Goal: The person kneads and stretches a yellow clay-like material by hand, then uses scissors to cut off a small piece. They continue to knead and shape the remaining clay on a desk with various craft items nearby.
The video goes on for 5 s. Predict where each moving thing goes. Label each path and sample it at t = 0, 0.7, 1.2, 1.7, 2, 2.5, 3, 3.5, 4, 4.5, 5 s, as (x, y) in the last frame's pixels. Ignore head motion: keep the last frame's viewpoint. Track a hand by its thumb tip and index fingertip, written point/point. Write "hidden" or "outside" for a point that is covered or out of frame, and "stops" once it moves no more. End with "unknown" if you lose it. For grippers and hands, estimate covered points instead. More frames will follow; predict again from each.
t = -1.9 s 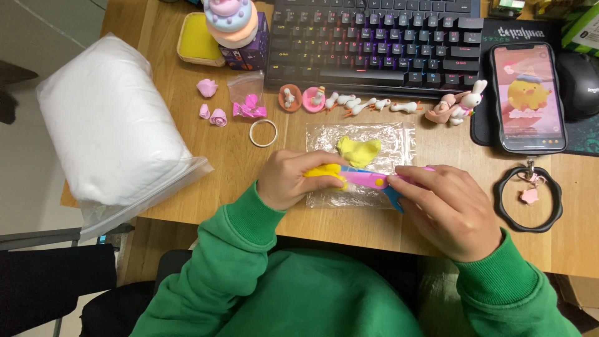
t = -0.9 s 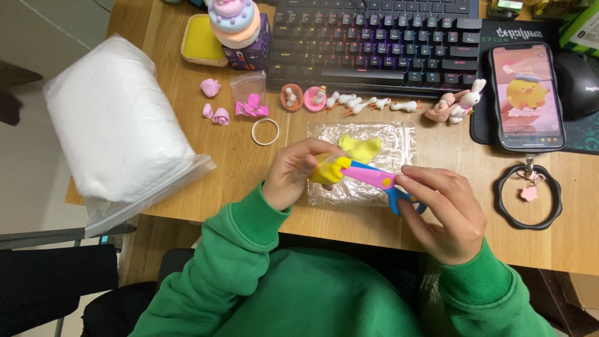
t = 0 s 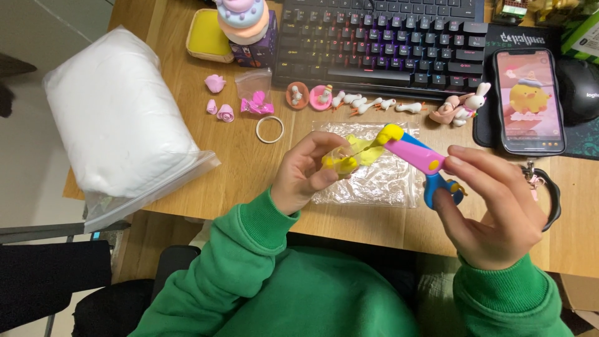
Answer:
pink and blue scissors: (433, 165) (462, 152) (382, 196) (375, 193) (375, 194) (381, 211) (400, 201) (417, 227) (413, 219) (398, 204) (422, 203)
bright yellow clay in small plastic packet: (341, 164) (346, 156) (271, 164) (320, 160) (336, 145) (333, 144) (328, 141) (332, 163) (339, 176) (342, 177) (328, 172)
left hand: (337, 172)/(345, 147) (350, 175)/(348, 140) (283, 176)/(274, 149) (321, 165)/(327, 145) (355, 160)/(348, 125) (351, 155)/(346, 125) (346, 145)/(344, 114) (346, 185)/(349, 147) (348, 190)/(359, 168) (359, 196)/(371, 164) (339, 191)/(354, 148)
right hand: (437, 177)/(452, 161) (459, 177)/(485, 151) (407, 208)/(375, 204) (401, 201)/(361, 192) (401, 201)/(365, 198) (409, 222)/(374, 222) (429, 214)/(391, 211) (447, 264)/(429, 230) (443, 257)/(424, 221) (419, 238)/(406, 208) (453, 229)/(437, 200)

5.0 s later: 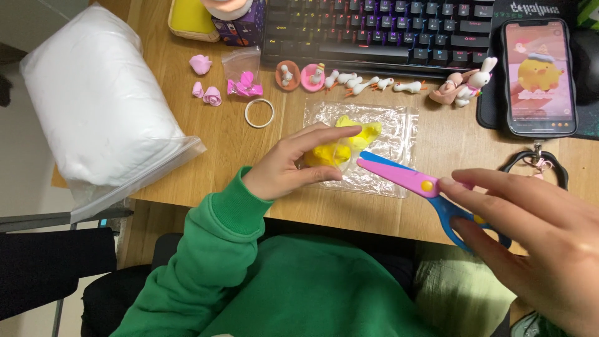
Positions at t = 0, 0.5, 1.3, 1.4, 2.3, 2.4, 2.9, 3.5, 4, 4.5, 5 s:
pink and blue scissors: (427, 187) (397, 186) (390, 180) (389, 179) (397, 172) (397, 172) (414, 173) (478, 155) (428, 158) (392, 181) (384, 183)
bright yellow clay in small plastic packet: (328, 155) (331, 163) (331, 155) (332, 155) (328, 149) (327, 148) (323, 144) (320, 146) (272, 154) (290, 166) (295, 166)
left hand: (340, 175)/(355, 130) (346, 185)/(359, 156) (332, 154)/(347, 118) (332, 153)/(347, 122) (325, 157)/(342, 129) (332, 157)/(347, 132) (323, 150)/(338, 125) (308, 145)/(335, 134) (291, 167)/(291, 145) (336, 166)/(308, 158) (338, 167)/(314, 158)
right hand: (460, 214)/(443, 183) (427, 199)/(407, 177) (414, 194)/(402, 178) (417, 195)/(402, 176) (421, 195)/(413, 167) (418, 196)/(413, 166) (436, 203)/(430, 167) (488, 208)/(504, 138) (435, 189)/(447, 153) (399, 216)/(407, 171) (395, 218)/(393, 175)

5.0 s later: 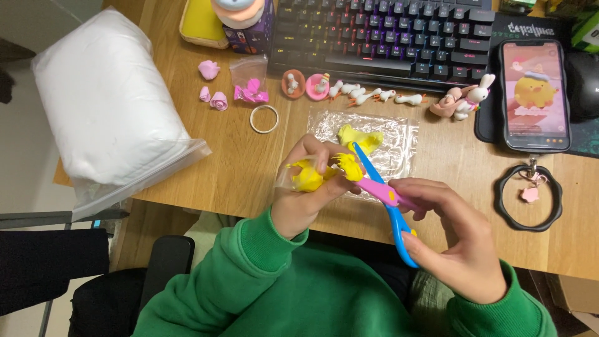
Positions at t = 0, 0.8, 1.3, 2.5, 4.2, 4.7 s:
pink and blue scissors: (391, 197) (409, 180) (409, 182) (403, 161) hidden outside
bright yellow clay in small plastic packet: (306, 177) (296, 176) (321, 207) (350, 151) (273, 134) (254, 110)
left hand: (347, 180)/(324, 170) (331, 165)/(314, 166) (341, 185)/(330, 192) (363, 156)/(348, 139) (281, 140)/(273, 117) (310, 140)/(289, 92)
right hand: (401, 231)/(400, 190) (415, 211)/(424, 177) (410, 210)/(422, 179) (402, 162)/(401, 153) unknown

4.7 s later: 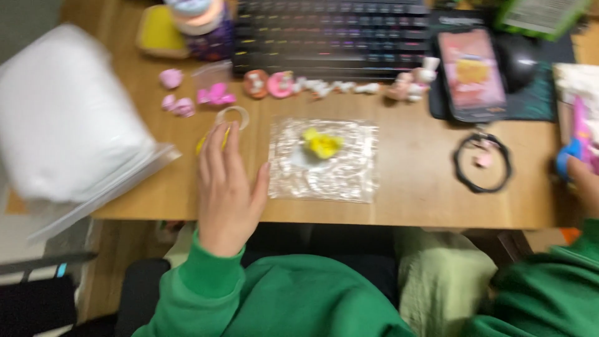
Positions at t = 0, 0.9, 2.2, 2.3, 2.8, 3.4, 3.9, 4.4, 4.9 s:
pink and blue scissors: (576, 145) (550, 174) (542, 177) stops
pale yellow clay lump: (321, 143) (327, 146) (310, 159) (311, 164) (322, 163) (309, 138) (326, 102) (330, 107) (320, 107)
left hand: (265, 162)/(239, 121) (318, 157)/(322, 136) (320, 171)/(309, 129) (318, 170)/(311, 135) (324, 194)/(324, 138) (303, 132)/(321, 99) (308, 129)/(335, 63) (332, 107)/(341, 92) (317, 111)/(326, 91)
right hand: (572, 158)/(596, 151) (530, 195)/(534, 197) (342, 181)/(329, 150) (338, 182)/(333, 151) (333, 172)/(341, 136) (342, 135)/(326, 118) (329, 118)/(326, 89) (341, 107)/(333, 95) (341, 106)/(328, 98)

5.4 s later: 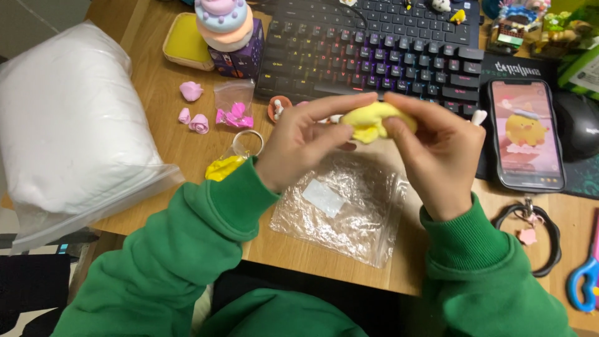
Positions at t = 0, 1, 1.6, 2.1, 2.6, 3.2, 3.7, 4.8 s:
pale yellow clay lump: (376, 121) (371, 131) (369, 128) (361, 143) (359, 132) (372, 143) (369, 150) (362, 148)
left hand: (349, 127)/(373, 99) (362, 144)/(366, 123) (342, 116)/(348, 93) (345, 129)/(376, 121) (352, 125)/(366, 122) (347, 130)/(368, 121) (368, 152)/(381, 116) (350, 136)/(364, 111)
right hand: (387, 116)/(390, 96) (368, 133)/(373, 117) (388, 139)/(403, 91) (363, 157)/(365, 135) (362, 145)/(366, 139) (380, 143)/(389, 105) (395, 125)/(355, 129) (366, 156)/(361, 144)

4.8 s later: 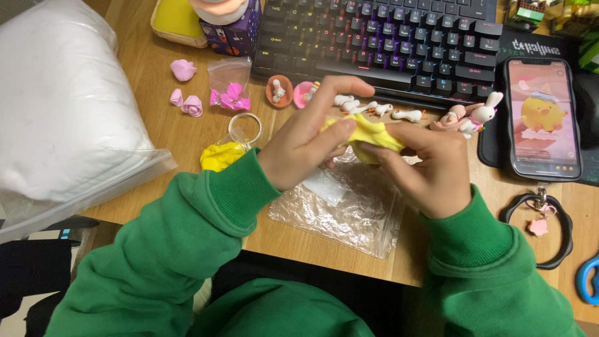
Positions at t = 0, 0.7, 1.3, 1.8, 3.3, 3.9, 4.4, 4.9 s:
pale yellow clay lump: (367, 135) (363, 134) (363, 126) (371, 127) (361, 134) (426, 104) (362, 125) (386, 121)
left hand: (354, 122)/(370, 94) (358, 153)/(375, 77) (355, 106)/(363, 58) (379, 162)/(385, 98) (379, 173)/(381, 125) (351, 109)/(353, 123) (372, 159)/(375, 135) (376, 144)/(369, 144)
right hand: (370, 144)/(366, 131) (366, 152)/(382, 85) (368, 134)/(382, 127) (380, 131)/(397, 91) (355, 143)/(370, 117) (480, 99)/(493, 89) (360, 138)/(373, 96) (401, 105)/(409, 100)

